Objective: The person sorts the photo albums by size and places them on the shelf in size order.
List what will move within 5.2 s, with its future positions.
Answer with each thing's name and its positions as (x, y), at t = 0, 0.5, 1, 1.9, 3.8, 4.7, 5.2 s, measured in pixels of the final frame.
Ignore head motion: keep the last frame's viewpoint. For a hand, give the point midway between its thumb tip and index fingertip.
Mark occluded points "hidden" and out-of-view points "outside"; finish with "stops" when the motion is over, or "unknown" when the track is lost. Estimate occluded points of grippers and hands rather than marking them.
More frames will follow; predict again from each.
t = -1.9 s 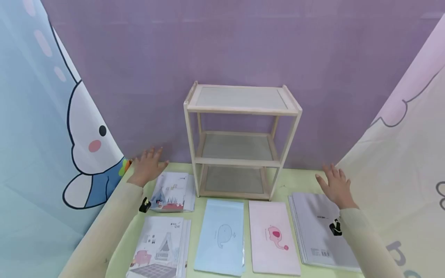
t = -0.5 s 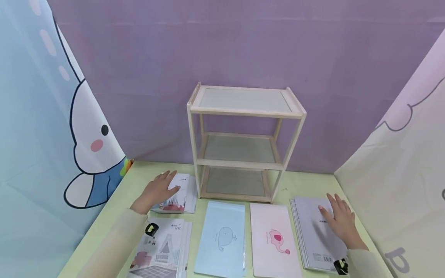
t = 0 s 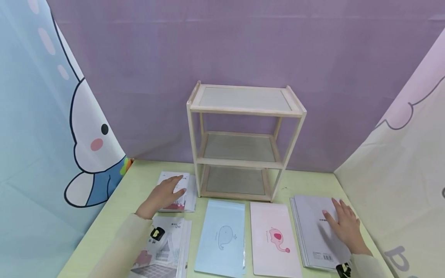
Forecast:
left hand: (182, 184) (190, 186) (200, 189) (218, 196) (265, 210) (276, 217) (291, 224)
right hand: (329, 206) (333, 211) (334, 212) (338, 218) (352, 227) (351, 229) (352, 231)

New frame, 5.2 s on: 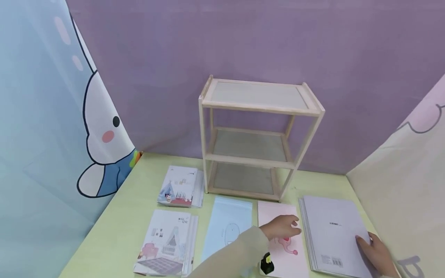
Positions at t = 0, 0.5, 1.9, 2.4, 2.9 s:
left hand: (300, 226) (306, 236) unknown

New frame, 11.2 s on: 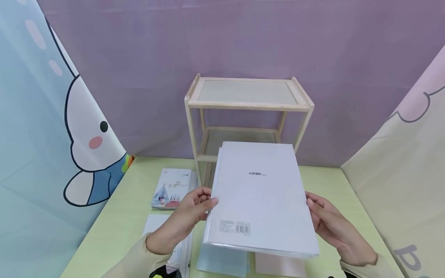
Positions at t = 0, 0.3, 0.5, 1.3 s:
left hand: (215, 200) (212, 195) (210, 191) unknown

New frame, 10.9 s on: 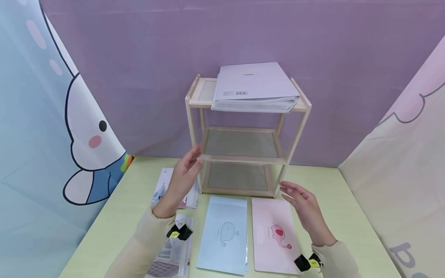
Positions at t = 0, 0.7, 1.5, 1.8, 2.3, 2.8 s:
left hand: (199, 154) (215, 178) (235, 197) (240, 204) (245, 213) (249, 221)
right hand: (284, 187) (283, 204) (290, 214) (291, 221) (294, 230) (303, 234)

